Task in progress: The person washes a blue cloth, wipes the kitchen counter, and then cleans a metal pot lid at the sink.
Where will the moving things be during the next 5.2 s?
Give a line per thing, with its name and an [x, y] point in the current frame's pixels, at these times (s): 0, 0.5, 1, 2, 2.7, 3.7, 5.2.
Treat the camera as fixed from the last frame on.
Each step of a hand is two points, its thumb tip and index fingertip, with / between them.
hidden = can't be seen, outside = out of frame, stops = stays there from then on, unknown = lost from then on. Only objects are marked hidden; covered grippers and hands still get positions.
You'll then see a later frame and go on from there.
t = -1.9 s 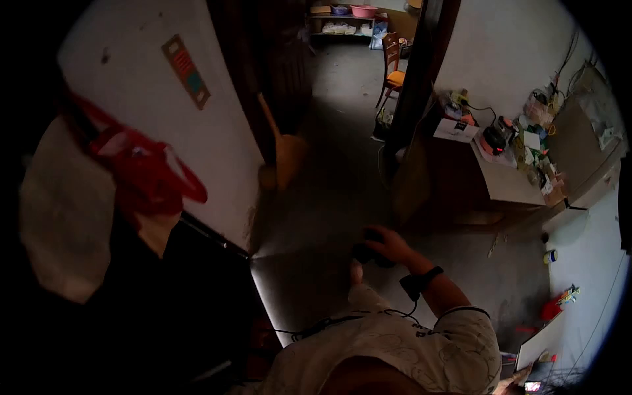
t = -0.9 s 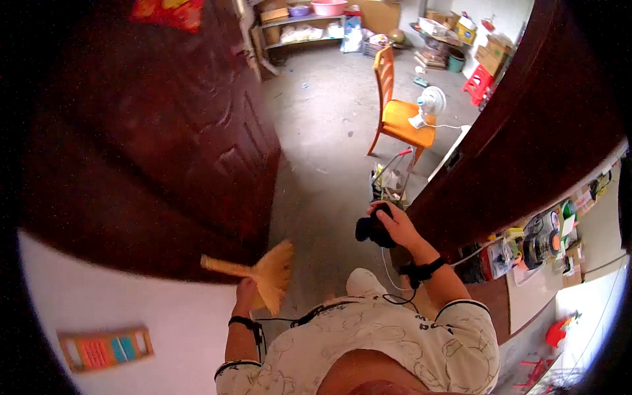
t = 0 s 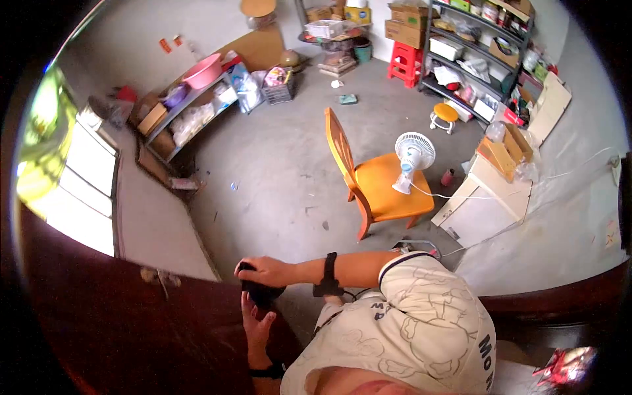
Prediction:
dark blue cloth: [260, 287] [220, 159] [216, 122] [334, 55] [408, 42] [426, 48] [432, 51]
left hand: [264, 292]/[250, 280] [193, 160]/[204, 159] [208, 110]/[211, 117] [337, 47]/[336, 53] [408, 37]/[408, 42] [429, 42]/[427, 46] [435, 46]/[432, 49]
right hand: [237, 264]/[236, 265] [232, 126]/[226, 132] [269, 86]/[268, 88] [414, 63]/[415, 65] [457, 76]/[458, 79] [479, 78]/[480, 81] [478, 70]/[479, 73]

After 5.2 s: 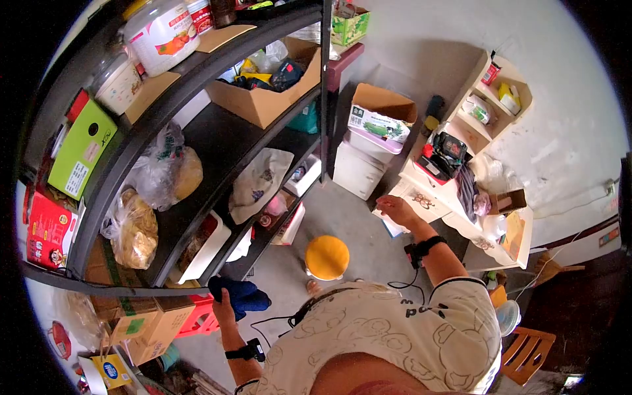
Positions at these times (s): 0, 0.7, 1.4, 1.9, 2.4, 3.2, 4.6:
dark blue cloth: [240, 295] [241, 300] [242, 297] [241, 298] [241, 300] [240, 303] [236, 309]
right hand: [379, 204]/[378, 201] [375, 198]/[371, 195] [376, 198]/[372, 195] [376, 202]/[373, 199] [373, 204]/[370, 201] [363, 213]/[361, 210] [343, 212]/[343, 210]

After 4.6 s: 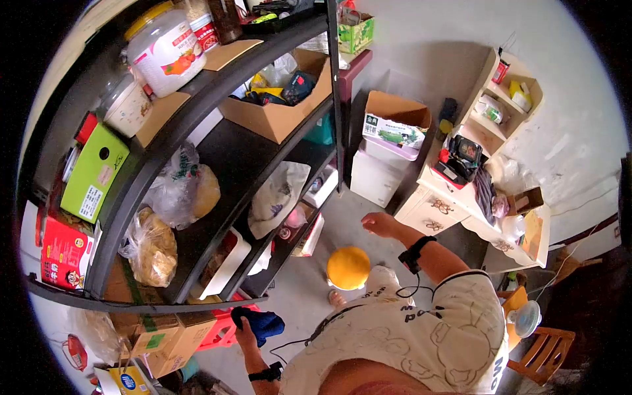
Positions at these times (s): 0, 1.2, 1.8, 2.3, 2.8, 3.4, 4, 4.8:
dark blue cloth: [259, 324] [289, 325] [291, 320] [302, 327] [325, 330] [314, 328] [303, 321] [293, 308]
round yellow rolling stool: [349, 268] [346, 262] [369, 306] hidden hidden hidden hidden hidden
left hand: [242, 313]/[241, 313] [281, 318]/[283, 328] [278, 318]/[283, 326] [290, 330]/[293, 332] [320, 327]/[321, 332] [307, 329]/[311, 333] [290, 320]/[290, 320] [280, 304]/[275, 308]
right hand: [363, 224]/[363, 221] [340, 256]/[333, 250] [365, 299]/[365, 299] [362, 289]/[358, 287] [365, 292]/[361, 292] [368, 294]/[365, 295] [359, 248]/[350, 241] [382, 271]/[382, 272]

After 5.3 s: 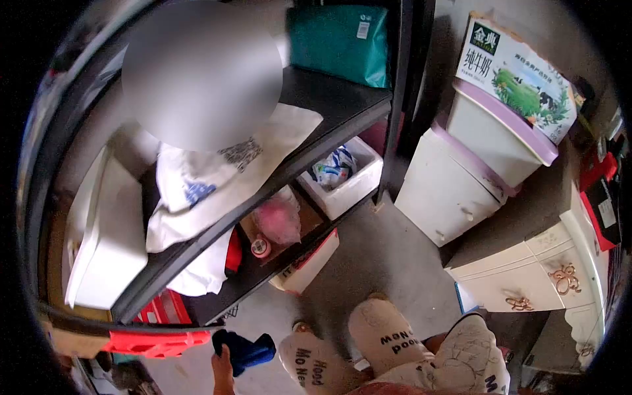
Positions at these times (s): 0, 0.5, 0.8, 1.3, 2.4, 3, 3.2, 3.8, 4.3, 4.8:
dark blue cloth: [245, 351] [259, 318] [391, 280] [411, 252] [407, 245] [405, 250] [418, 252] [450, 230] [396, 246] [359, 232]
pink bottle in clear plastic bag: [278, 217] [278, 217] [278, 217] [278, 217] [279, 215] [293, 241] [299, 244] [324, 262] [342, 268] [348, 268]
small white cabinet door: [447, 191] [447, 191] [447, 191] [447, 191] [447, 191] [447, 191] [447, 191] [449, 187] [422, 197] [394, 195]
left hand: [225, 341]/[230, 347] [266, 321]/[267, 310] [380, 321]/[370, 287] [289, 215]/[258, 196] [273, 209]/[249, 194] [260, 239]/[271, 232] [271, 247]/[270, 232] [301, 264]/[291, 242] [315, 275]/[306, 248] [325, 275]/[314, 249]
right hand: [404, 331]/[407, 332] [379, 273]/[365, 259] [412, 240]/[383, 245] [422, 227]/[408, 231] [414, 226]/[400, 227] [410, 239]/[406, 241] [428, 232]/[427, 219] [475, 208]/[462, 210] [421, 225]/[404, 226] [358, 231]/[344, 232]

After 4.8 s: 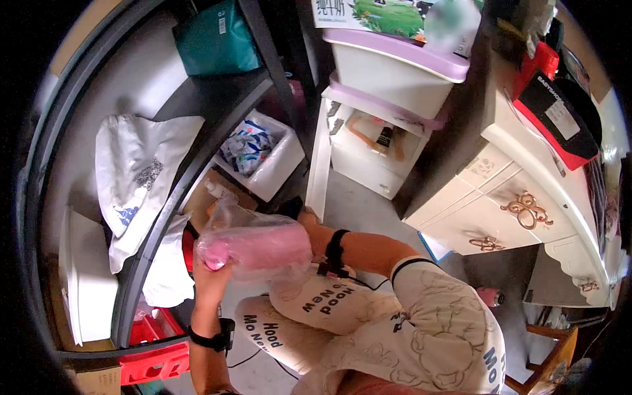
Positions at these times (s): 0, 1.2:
pink bottle in clear plastic bag: [256, 247] [234, 262]
small white cabinet door: [319, 163] [297, 143]
left hand: [232, 258]/[217, 237] [220, 282]/[199, 263]
right hand: [288, 207]/[276, 211] [268, 180]/[272, 177]

